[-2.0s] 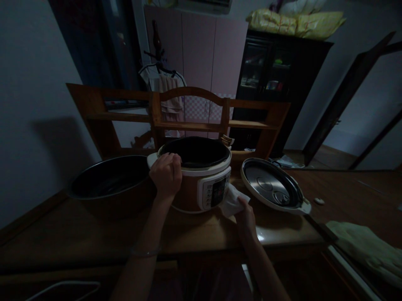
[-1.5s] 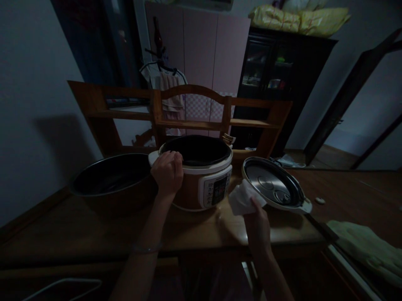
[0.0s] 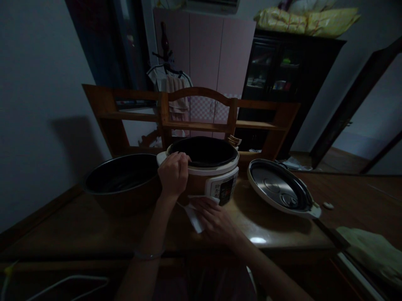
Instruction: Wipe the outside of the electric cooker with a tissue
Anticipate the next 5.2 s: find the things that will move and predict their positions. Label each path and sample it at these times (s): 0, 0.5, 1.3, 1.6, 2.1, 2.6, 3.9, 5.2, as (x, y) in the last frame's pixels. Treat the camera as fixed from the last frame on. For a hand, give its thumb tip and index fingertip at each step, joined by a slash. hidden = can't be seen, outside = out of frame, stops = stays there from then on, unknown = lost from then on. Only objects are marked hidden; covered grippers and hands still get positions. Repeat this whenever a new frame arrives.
white tissue: (198, 212) (212, 218) (208, 211) (209, 222) (242, 204) (205, 203) (228, 206) (208, 210)
right hand: (202, 225)/(192, 210) (220, 231)/(209, 213) (214, 225)/(203, 210) (215, 232)/(204, 220) (240, 220)/(237, 198) (211, 215)/(198, 199) (237, 219)/(228, 203) (212, 221)/(201, 204)

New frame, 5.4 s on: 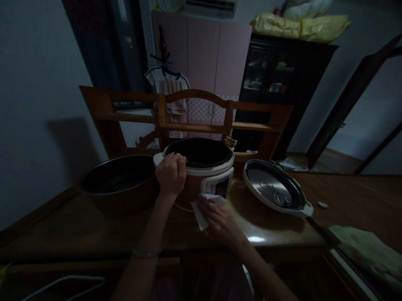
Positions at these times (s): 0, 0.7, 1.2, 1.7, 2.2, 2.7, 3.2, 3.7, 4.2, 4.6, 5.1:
white tissue: (203, 210) (205, 213) (206, 214) (209, 217) (228, 229) (242, 233) (256, 220) (258, 188) (224, 178) (223, 196) (227, 177)
left hand: (181, 158)/(186, 162) (181, 158)/(186, 162) (181, 158)/(186, 160) (185, 158)/(188, 163) (211, 158)/(210, 169) (204, 159)/(203, 170) (186, 160)/(189, 167) (181, 161)/(190, 165) (183, 162)/(190, 158) (179, 157)/(192, 154) (181, 152)/(187, 147)
right hand: (209, 222)/(197, 204) (212, 224)/(198, 208) (213, 224)/(198, 208) (216, 229)/(201, 212) (239, 244)/(224, 224) (251, 240)/(242, 220) (267, 221)/(258, 212) (261, 198)/(262, 182) (225, 197)/(223, 176) (223, 214)/(221, 191) (224, 194)/(228, 174)

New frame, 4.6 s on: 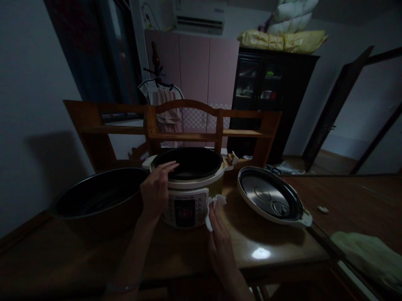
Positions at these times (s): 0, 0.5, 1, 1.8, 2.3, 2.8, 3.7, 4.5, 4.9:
white tissue: (214, 210) (217, 189) (220, 204) (215, 194) (220, 204) (220, 207) (222, 201) (218, 187) (214, 196)
left hand: (162, 171)/(178, 166) (165, 165)/(172, 159) (168, 164)/(176, 166) (167, 164)/(174, 156) (165, 163)/(176, 172) (168, 161)/(173, 156) (168, 166)/(175, 171) (164, 167)/(176, 170) (165, 167)/(175, 168)
right hand: (215, 231)/(211, 205) (215, 209)/(217, 186) (213, 222)/(218, 199) (209, 217)/(215, 191) (212, 227)/(221, 200) (211, 226)/(219, 203) (215, 214)/(222, 191) (209, 214)/(219, 184) (207, 223)/(213, 192)

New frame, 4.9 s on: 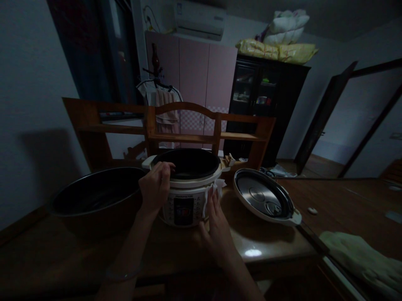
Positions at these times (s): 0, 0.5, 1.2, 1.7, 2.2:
white tissue: (212, 195) (213, 204) (217, 208) (217, 209) (219, 199)
right hand: (205, 221)/(211, 191) (208, 232)/(211, 202) (211, 232)/(218, 204) (209, 230)/(218, 204) (211, 218)/(222, 193)

